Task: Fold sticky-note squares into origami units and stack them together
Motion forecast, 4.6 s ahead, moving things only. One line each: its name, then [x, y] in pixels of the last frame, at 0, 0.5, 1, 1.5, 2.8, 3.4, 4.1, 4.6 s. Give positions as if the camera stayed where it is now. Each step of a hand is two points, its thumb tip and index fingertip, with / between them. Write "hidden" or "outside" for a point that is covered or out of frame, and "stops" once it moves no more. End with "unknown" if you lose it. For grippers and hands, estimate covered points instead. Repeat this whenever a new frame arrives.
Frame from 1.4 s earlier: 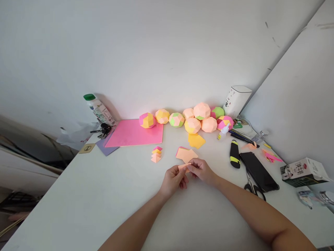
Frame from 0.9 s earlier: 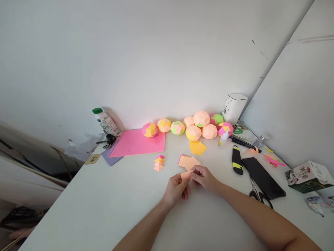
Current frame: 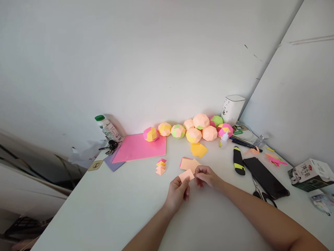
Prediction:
left hand: [189, 177]/[188, 187] [193, 180]/[192, 185] [182, 173]/[186, 179] [184, 174]/[191, 179] [188, 179]/[189, 178] [186, 174]/[188, 179] [187, 174]/[190, 179] [191, 177]/[192, 179]
right hand: [196, 176]/[198, 177] [194, 181]/[197, 182] [194, 177]/[198, 180] [191, 179]/[193, 186] [192, 179]/[189, 181] [191, 183]/[190, 181] [191, 181]/[188, 182] [191, 178]/[194, 181]

